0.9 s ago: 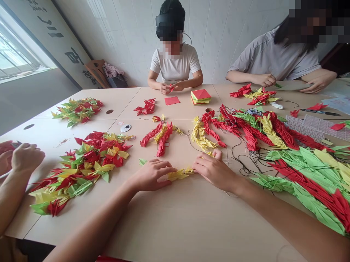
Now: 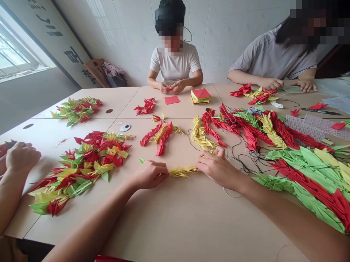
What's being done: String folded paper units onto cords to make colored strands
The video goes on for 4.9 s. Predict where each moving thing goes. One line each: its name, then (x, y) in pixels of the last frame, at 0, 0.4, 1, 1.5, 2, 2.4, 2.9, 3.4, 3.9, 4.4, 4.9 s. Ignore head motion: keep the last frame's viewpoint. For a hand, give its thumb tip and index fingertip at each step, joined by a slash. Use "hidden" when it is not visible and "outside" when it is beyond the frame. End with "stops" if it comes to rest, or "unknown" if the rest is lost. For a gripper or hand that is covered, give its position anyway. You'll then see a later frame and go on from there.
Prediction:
yellow folded-paper strand: (184, 171) (182, 172) (182, 172) (180, 176) (179, 176) (182, 177) (182, 175) (179, 177) stops
left hand: (163, 174)/(165, 179) (166, 176)/(167, 180) (166, 175)/(168, 180) (167, 178)/(168, 183) (172, 180)/(173, 184) (170, 183)/(170, 188) (160, 181)/(156, 181) (165, 178)/(169, 170) (168, 179)/(174, 176) (168, 182)/(175, 177) (168, 183)/(174, 177)
right hand: (204, 163)/(201, 170) (195, 176)/(190, 172) (189, 174)/(184, 167) (185, 176)/(182, 174) (181, 184)/(174, 169) (181, 179)/(178, 174) (185, 179)/(183, 170) (186, 177)/(181, 171) (187, 177)/(180, 170) (187, 177)/(180, 173) (187, 177)/(181, 173)

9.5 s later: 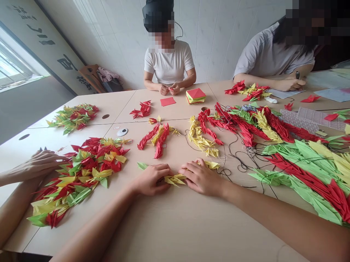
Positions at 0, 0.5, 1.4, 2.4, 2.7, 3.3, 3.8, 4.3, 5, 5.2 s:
left hand: (167, 185)/(173, 179) (167, 185)/(173, 179) (168, 184)/(174, 179) (168, 184)/(173, 179) (163, 181)/(169, 168) (162, 177)/(161, 181) (162, 177)/(162, 179) (164, 176)/(164, 178) (161, 174)/(161, 177) (159, 177)/(158, 180)

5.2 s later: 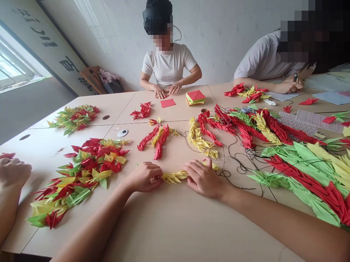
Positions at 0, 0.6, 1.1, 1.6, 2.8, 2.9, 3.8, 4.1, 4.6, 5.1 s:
yellow folded-paper strand: (177, 177) (176, 172) (174, 169) (173, 169) (175, 172) stops
left hand: (159, 178)/(158, 181) (157, 172)/(157, 175) (151, 170)/(150, 172) (149, 168)/(148, 171) (156, 170)/(156, 173) stops

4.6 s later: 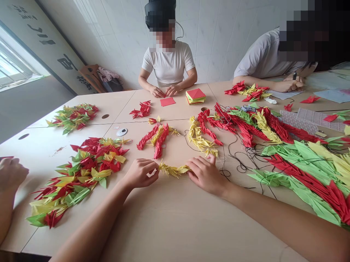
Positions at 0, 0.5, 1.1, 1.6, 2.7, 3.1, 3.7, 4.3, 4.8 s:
yellow folded-paper strand: (174, 171) (174, 171) (174, 171) (174, 171) (164, 168) (164, 167) (164, 167) (171, 160) (200, 138)
left hand: (156, 169)/(156, 173) (156, 169)/(155, 173) (156, 170)/(156, 174) (156, 169)/(156, 173) (134, 162)/(134, 165) (132, 161)/(133, 163) (134, 160)/(134, 162) (152, 140)/(150, 144) (189, 115)/(191, 108)
right hand: (190, 170)/(187, 169) (190, 170)/(188, 168) (190, 170)/(188, 168) (189, 170)/(187, 169) (189, 170)/(186, 164) (200, 165)/(200, 168) (202, 165)/(201, 171) (200, 168)/(204, 172) (213, 160)/(215, 159)

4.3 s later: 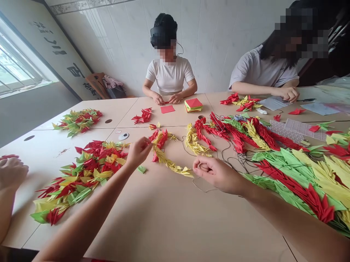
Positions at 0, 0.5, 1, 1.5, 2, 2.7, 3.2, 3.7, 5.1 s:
yellow folded-paper strand: (169, 163) (196, 143) stops
red folded-paper strand: (160, 144) (160, 144) (160, 144) (160, 144) (159, 147) (161, 173) (167, 190) (162, 180) (165, 180)
left hand: (152, 144)/(150, 147) (186, 122)/(188, 116) (153, 167)/(155, 168) (155, 165)/(153, 163) (159, 164)/(157, 163) (150, 191)/(151, 187) (151, 205)/(161, 204) (143, 182)/(151, 180) (147, 187)/(154, 178)
right hand: (193, 169)/(197, 173) (207, 163)/(209, 163) (196, 187)/(195, 188) (218, 188)/(225, 190) (214, 197)/(219, 197) (192, 184)/(196, 185) (191, 171)/(180, 164) (190, 181)/(191, 183) (183, 194)/(181, 185)

